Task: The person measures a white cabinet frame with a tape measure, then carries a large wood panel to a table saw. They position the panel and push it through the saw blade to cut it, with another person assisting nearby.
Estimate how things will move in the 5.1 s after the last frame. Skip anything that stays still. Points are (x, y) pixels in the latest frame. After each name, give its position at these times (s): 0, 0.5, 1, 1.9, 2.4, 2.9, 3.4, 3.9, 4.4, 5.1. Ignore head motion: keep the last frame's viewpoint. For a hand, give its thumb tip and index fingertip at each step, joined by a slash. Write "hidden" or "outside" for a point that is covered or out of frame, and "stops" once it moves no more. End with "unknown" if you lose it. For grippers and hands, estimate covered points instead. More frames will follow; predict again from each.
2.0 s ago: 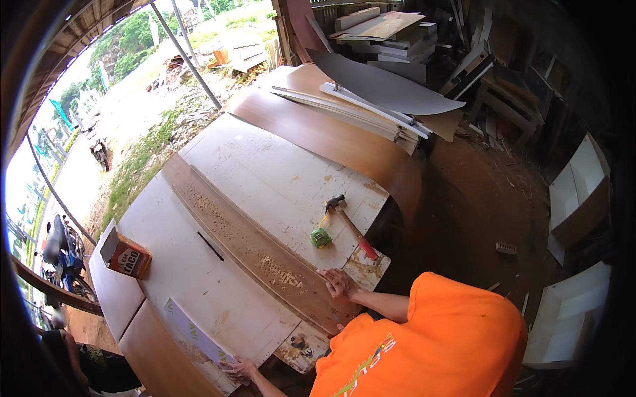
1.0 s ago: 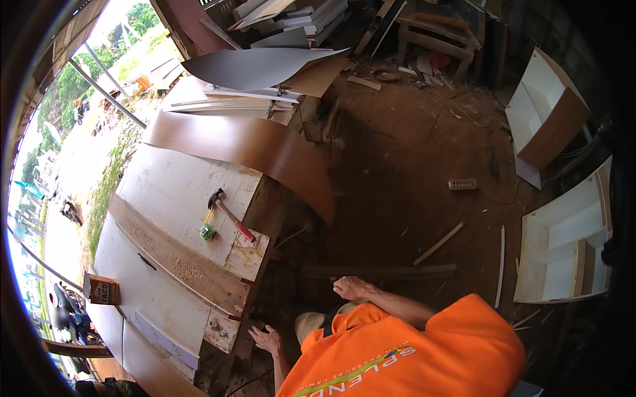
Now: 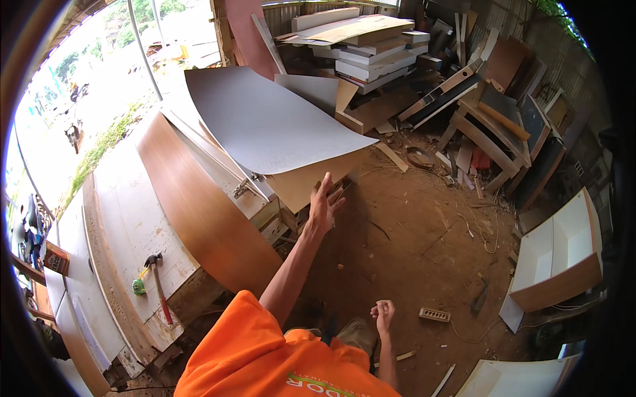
cracked light plywood sheet: (308, 179) (308, 179) (308, 179) (295, 115) (310, 124) (356, 184) (387, 306) outside outside (101, 368)
wide grey-backed laminate sheet: (268, 121) (250, 109) (253, 105) (246, 41) (247, 37) (240, 62) (251, 116) (258, 108) stops
left hand: (325, 179)/(322, 179) (295, 122)/(300, 126) (317, 150)/(296, 156) (317, 157)/(309, 156) (339, 187)/(334, 182) (437, 250)/(438, 248) (470, 313)/(448, 335) outside outside outside
right hand: (377, 302)/(377, 303) (364, 144)/(374, 117) (320, 78)/(320, 78) outside outside (305, 13)/(306, 10) (327, 127)/(326, 127) (314, 199)/(308, 185) outside (124, 375)/(125, 366)

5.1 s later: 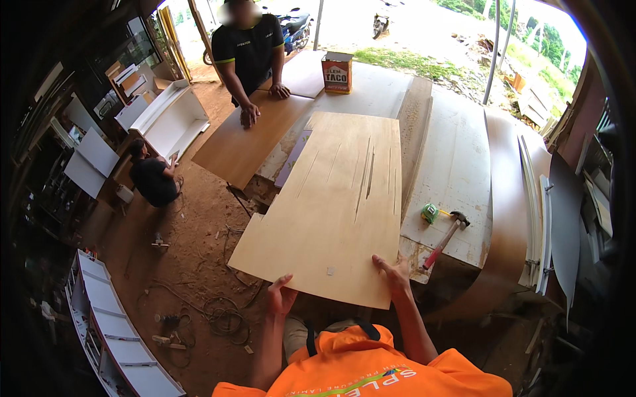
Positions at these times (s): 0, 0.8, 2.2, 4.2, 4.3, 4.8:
cracked light plywood sheet: (333, 203) (333, 144) (336, 148) (340, 154) (340, 152) (339, 148)
left hand: (285, 277)/(289, 265) (298, 188)/(306, 187) (272, 221)/(274, 226) (262, 191)/(271, 197) (266, 189)/(272, 197) (283, 146)/(288, 155)
right hand: (374, 256)/(378, 249) (355, 189)/(365, 195) (320, 202)/(326, 183) (330, 190)/(333, 163) (332, 192)/(335, 164) (321, 205)/(332, 176)

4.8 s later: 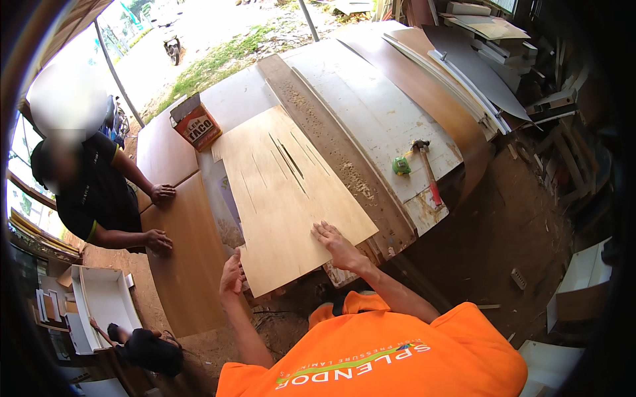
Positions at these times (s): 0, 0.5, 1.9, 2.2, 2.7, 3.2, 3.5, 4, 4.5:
cracked light plywood sheet: (286, 198) (284, 197) (281, 196) (281, 196) (280, 194) (277, 193) (275, 193) (272, 195) (267, 193)
left hand: (238, 250)/(247, 251) (258, 253)/(254, 245) (259, 255)/(256, 247) (259, 254)/(256, 246) (261, 253)/(256, 246) (262, 252)/(258, 246) stops

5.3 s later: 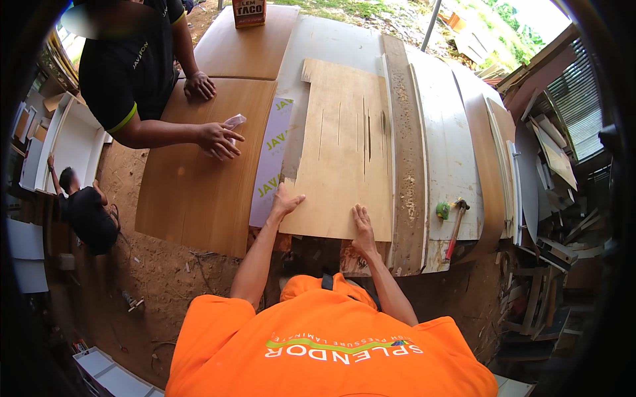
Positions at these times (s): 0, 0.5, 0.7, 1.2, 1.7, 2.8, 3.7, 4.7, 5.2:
left hand: (304, 197)/(294, 189) (315, 223)/(301, 187) (315, 238)/(313, 196) (312, 230)/(316, 195) (312, 222)/(318, 189) (311, 226)/(317, 192) (310, 229)/(317, 194) (310, 236)/(315, 203) (311, 226)/(314, 196)

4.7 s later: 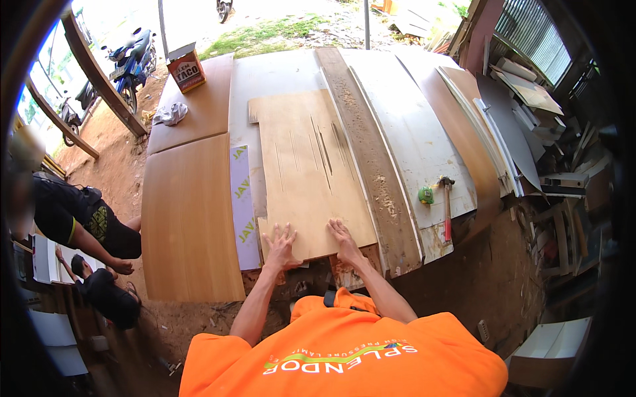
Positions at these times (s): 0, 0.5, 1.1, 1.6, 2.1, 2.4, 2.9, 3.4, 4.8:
cracked light plywood sheet: (306, 175) (304, 170) (307, 170) (310, 179) (306, 171) (305, 169) (312, 171) (327, 166) (327, 166)
left hand: (300, 264)/(296, 232) (299, 255)/(294, 227) (301, 258)/(296, 233) (304, 271)/(301, 249) (301, 260)/(298, 239) (301, 257)/(298, 236) (305, 256)/(296, 233) (337, 271)/(337, 263) (486, 233)/(483, 225)
right hand: (343, 248)/(330, 223) (339, 240)/(327, 216) (341, 243)/(329, 219) (345, 256)/(332, 232) (343, 243)/(329, 221) (342, 242)/(328, 220) (348, 266)/(342, 247) (468, 231)/(478, 231) (492, 181)/(494, 179)

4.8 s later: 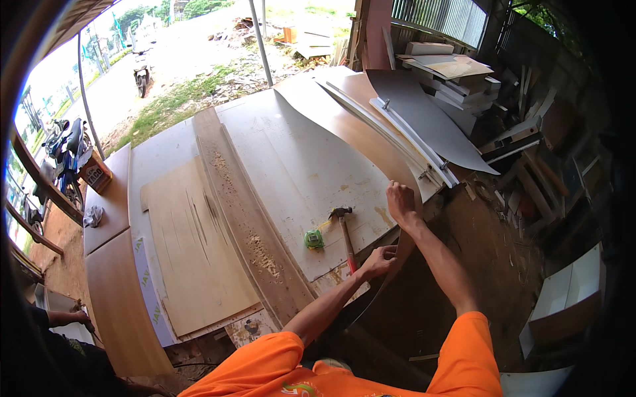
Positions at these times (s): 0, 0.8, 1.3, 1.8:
long wood-grain laminate strip: (368, 149) (390, 204) (410, 187) (463, 120)
left hand: (400, 259)/(399, 247) (405, 262)/(409, 259) (412, 246)/(419, 241) (408, 181)/(407, 164)
right hand: (391, 194)/(392, 190) (419, 322)/(407, 323) (455, 319)/(454, 299) (521, 218)/(527, 199)

